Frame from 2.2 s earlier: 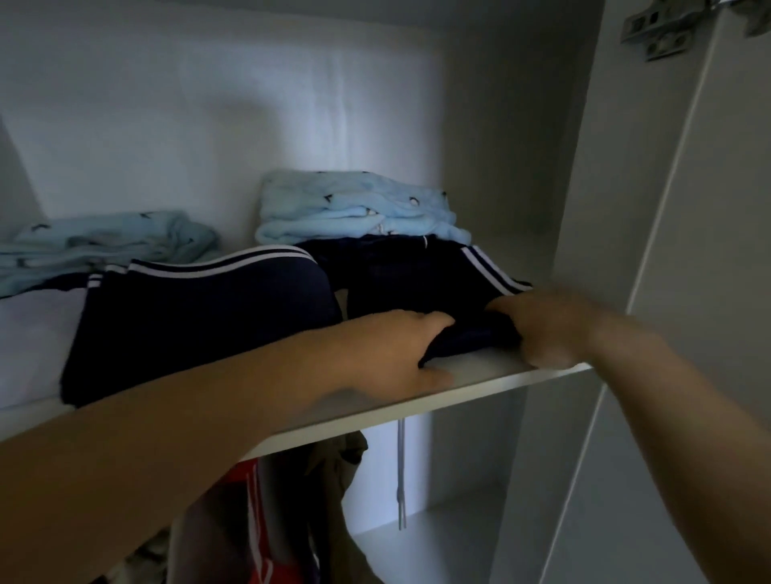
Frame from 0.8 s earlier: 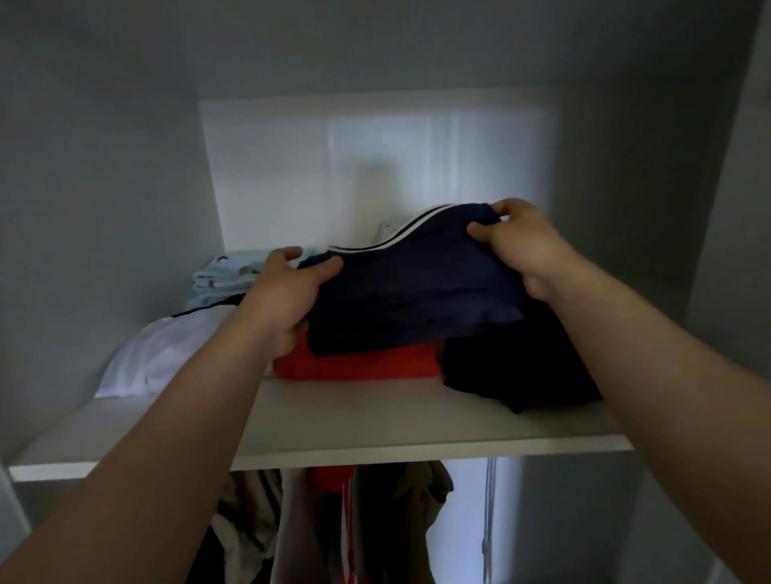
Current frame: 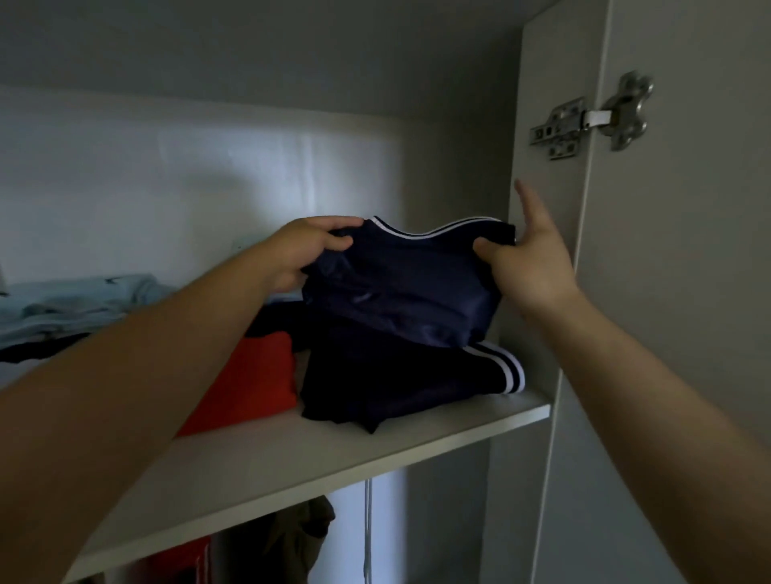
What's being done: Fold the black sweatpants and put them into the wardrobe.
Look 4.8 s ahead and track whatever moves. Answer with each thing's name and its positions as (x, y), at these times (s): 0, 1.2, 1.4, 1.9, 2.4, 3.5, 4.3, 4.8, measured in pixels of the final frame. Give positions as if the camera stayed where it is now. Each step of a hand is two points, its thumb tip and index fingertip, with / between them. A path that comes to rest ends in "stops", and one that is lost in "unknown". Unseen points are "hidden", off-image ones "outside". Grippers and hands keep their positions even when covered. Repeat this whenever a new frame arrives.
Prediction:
navy folded garment with white side stripes: (404, 283) (399, 358) (410, 325) stops
light blue penguin-print fleece garment: (255, 248) (255, 248) (255, 248) (304, 249) (315, 248) (4, 252) (77, 284) (93, 281)
left hand: (351, 245)/(364, 224) (335, 252)/(332, 261) (230, 229)/(213, 239) (265, 250)/(257, 289) (266, 233)/(274, 254) outside (69, 266)/(60, 262) (73, 284)/(57, 261)
right hand: (479, 241)/(509, 183) (414, 330)/(423, 334) (398, 265)/(403, 278) (372, 251)/(373, 254) (371, 262)/(372, 264) (162, 260)/(167, 254) (118, 265)/(148, 253) (156, 258)/(187, 252)

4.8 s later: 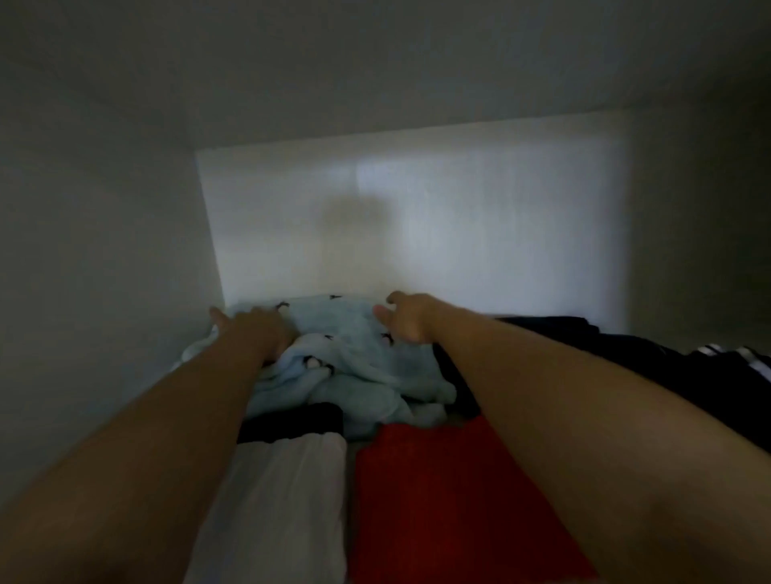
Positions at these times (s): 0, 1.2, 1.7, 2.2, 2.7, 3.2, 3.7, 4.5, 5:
light blue penguin-print fleece garment: (331, 343) (291, 358) (291, 358) (291, 358) (291, 358) (291, 358) (291, 358) (291, 358) hidden
red folded garment: (446, 506) (446, 506) (462, 479) (468, 473) (420, 380) (236, 467) (219, 473) (187, 522) (187, 522)
left hand: (294, 337)/(277, 311) (418, 362)/(422, 360) (472, 445)/(456, 482) outside/(459, 483) (375, 450)/(380, 366) outside/(157, 494) outside/(180, 535) outside outside
right hand: (372, 308)/(392, 297) (503, 358)/(533, 350) (480, 410)/(466, 364) (519, 453)/(557, 416) (508, 331)/(532, 303) (263, 475)/(277, 434) outside/(329, 474) outside outside

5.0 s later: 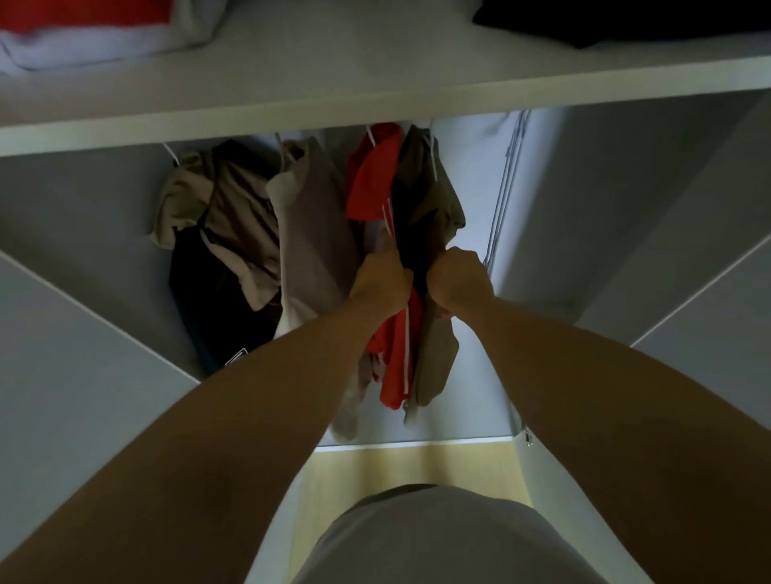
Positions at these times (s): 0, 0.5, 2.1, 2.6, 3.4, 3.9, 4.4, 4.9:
red jacket with white stripes: (385, 271) (400, 271) (445, 275) (431, 265) (442, 267) (427, 267) outside outside
olive brown jacket: (431, 271) (465, 279) (478, 271) (477, 265) (495, 270) stops
white long-sleeved shirt: (317, 265) (317, 265) (317, 265) (317, 265) (330, 288) (353, 294) (339, 301) (339, 301)
white empty hangers: (507, 193) (507, 193) (615, 162) (573, 236) stops
left hand: (402, 269)/(380, 222) (394, 274)/(379, 238) (430, 272)/(416, 230) (420, 277)/(403, 234) (308, 261)/(269, 216) (356, 279)/(311, 228) (238, 356)/(203, 326) unknown
right hand: (440, 270)/(438, 284) (482, 241)/(491, 276) (566, 235)/(593, 199) (490, 226)/(499, 220) (404, 215)/(427, 232) (436, 268)/(444, 272) (290, 303)/(312, 316) outside

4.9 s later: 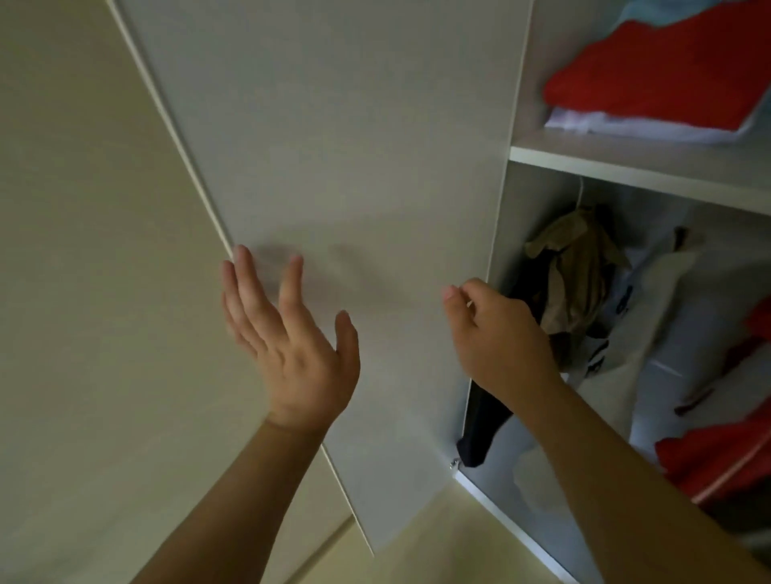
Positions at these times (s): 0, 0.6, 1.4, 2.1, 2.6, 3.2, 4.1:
white wardrobe door with black knob: (349, 205) (407, 251) (625, 199) (653, 173) (669, 271) stops
left hand: (336, 309)/(290, 261) (390, 373)/(324, 277) (674, 330)/outside (679, 322)/outside outside unknown
right hand: (449, 288)/(463, 322) (457, 313)/(446, 349) outside outside unknown

